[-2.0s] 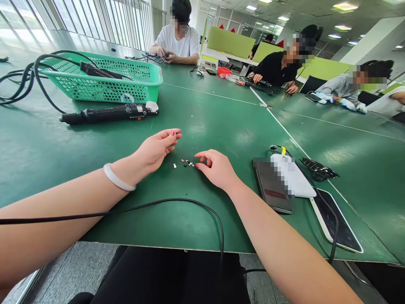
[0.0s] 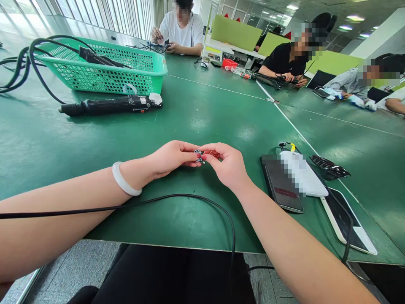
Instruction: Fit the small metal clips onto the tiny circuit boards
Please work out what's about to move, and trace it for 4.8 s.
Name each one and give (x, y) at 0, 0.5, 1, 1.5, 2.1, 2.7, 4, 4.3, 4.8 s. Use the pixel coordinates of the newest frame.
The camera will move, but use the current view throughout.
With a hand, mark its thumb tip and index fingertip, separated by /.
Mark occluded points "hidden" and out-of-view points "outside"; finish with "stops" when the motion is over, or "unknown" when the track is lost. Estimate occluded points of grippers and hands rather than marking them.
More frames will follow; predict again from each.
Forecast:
tiny circuit board: (199, 156) (200, 155) (200, 154) (201, 155) (200, 152) (199, 152) (201, 153) (200, 153) (186, 139)
left hand: (206, 156)/(210, 156) (205, 155)/(211, 152) (204, 155)/(207, 148) (204, 155)/(207, 148) (206, 156)/(206, 149) (202, 158)/(207, 149) (201, 161)/(208, 148) (203, 158)/(208, 149) (189, 144)/(190, 137)
right hand: (205, 155)/(199, 152) (205, 153)/(203, 154) (207, 152)/(203, 155) (207, 151)/(203, 155) (207, 153)/(201, 154) (211, 152)/(206, 157) (207, 151)/(205, 157) (206, 152)/(204, 157) (195, 161)/(193, 162)

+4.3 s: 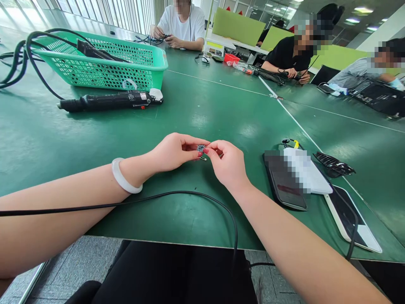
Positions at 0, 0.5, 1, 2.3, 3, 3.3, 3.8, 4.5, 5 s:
tiny circuit board: (201, 149) (187, 135) (200, 142) (194, 143) (204, 157) (205, 156) (194, 139) (197, 145) (197, 146)
left hand: (204, 155)/(210, 145) (191, 140)/(192, 133) (199, 144)/(204, 136) (195, 144)/(198, 137) (203, 158)/(212, 154) (202, 158)/(211, 153) (192, 142)/(194, 135) (197, 146)/(199, 141) (196, 147)/(199, 142)
right hand: (207, 148)/(205, 154) (196, 158)/(194, 158) (189, 162)/(188, 158) (204, 160)/(199, 166) (210, 148)/(200, 154) (212, 146)/(199, 152) (205, 162)/(203, 164) (208, 158)/(206, 164) (207, 158)/(205, 163)

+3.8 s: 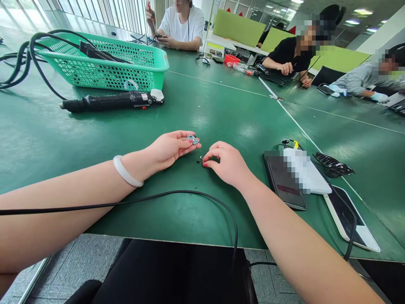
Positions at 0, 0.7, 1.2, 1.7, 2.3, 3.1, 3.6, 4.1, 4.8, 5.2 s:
tiny circuit board: (194, 139) (196, 144) (197, 145) (197, 145) (198, 146) (198, 145) (203, 155) (197, 143) stops
left hand: (192, 142)/(194, 135) (197, 146)/(199, 141) (196, 146)/(199, 141) (197, 146)/(200, 142) (197, 147)/(200, 141) (199, 147)/(203, 142) (205, 156)/(209, 155) (197, 147)/(200, 141) (193, 143)/(195, 139) (193, 143)/(193, 141)
right hand: (205, 162)/(203, 163) (208, 158)/(205, 164) (206, 158)/(204, 163) (204, 159)/(203, 163) (203, 159)/(204, 160) (212, 147)/(209, 154) (209, 149)/(205, 157) (211, 152)/(208, 151) (202, 159)/(201, 161) (203, 154)/(201, 157)

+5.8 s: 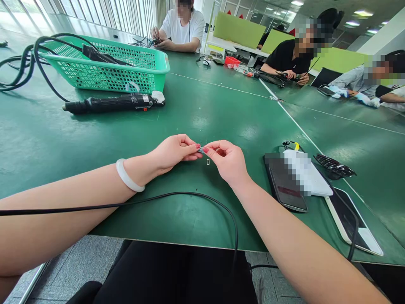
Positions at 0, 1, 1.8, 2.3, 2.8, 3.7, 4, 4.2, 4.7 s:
tiny circuit board: (201, 149) (202, 147) (200, 147) (200, 151) (202, 155) (203, 153) (204, 148) (206, 143) (200, 144)
small rectangular metal clip: (208, 161) (208, 161) (206, 161) (214, 152) (208, 156) hidden hidden hidden hidden
left hand: (201, 146)/(195, 148) (204, 151)/(205, 146) (203, 150)/(201, 146) (204, 157)/(203, 150) (205, 161)/(206, 154) (206, 158)/(205, 151) (203, 160)/(203, 140) (203, 158)/(200, 137) (199, 141)/(202, 136)
right hand: (205, 148)/(204, 151) (207, 150)/(206, 143) (212, 161)/(211, 165) (221, 153)/(219, 157) (211, 153)/(209, 159) (207, 157)/(205, 150) (209, 151)/(207, 149) (211, 147)/(209, 145) (203, 149)/(202, 147)

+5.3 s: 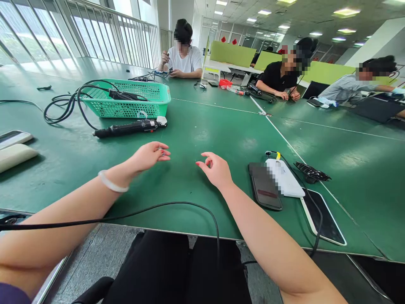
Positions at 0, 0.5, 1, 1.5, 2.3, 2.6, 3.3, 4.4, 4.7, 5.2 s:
tiny circuit board: (156, 160) (125, 161) hidden hidden hidden hidden hidden hidden hidden hidden
tiny circuit board: hidden hidden (126, 164) (151, 162) (190, 158) (191, 159) (197, 162) stops
left hand: (165, 154)/(168, 151) (127, 163)/(127, 159) (124, 161)/(129, 157) (170, 155)/(172, 154) (191, 157)/(195, 154) (192, 158)/(196, 155) (200, 169)/(205, 158) (202, 168)/(204, 156) stops
right hand: (197, 162)/(200, 157) (203, 159)/(205, 157) (203, 160)/(204, 158) (202, 162)/(199, 161) (200, 164)/(199, 165) (202, 163)/(202, 164) stops

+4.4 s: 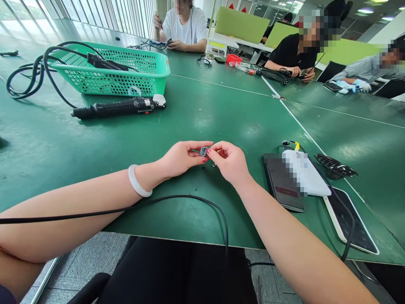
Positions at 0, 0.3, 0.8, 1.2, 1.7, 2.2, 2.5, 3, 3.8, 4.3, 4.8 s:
left hand: (210, 160)/(212, 144) (209, 156)/(212, 143) (210, 156)/(212, 141) (210, 156)/(213, 142) (204, 147)/(208, 143) (196, 151)/(201, 142) (204, 159)/(211, 157) (205, 157)/(209, 153) (208, 159)/(201, 151) (201, 149)/(201, 149) (200, 152)/(196, 147)

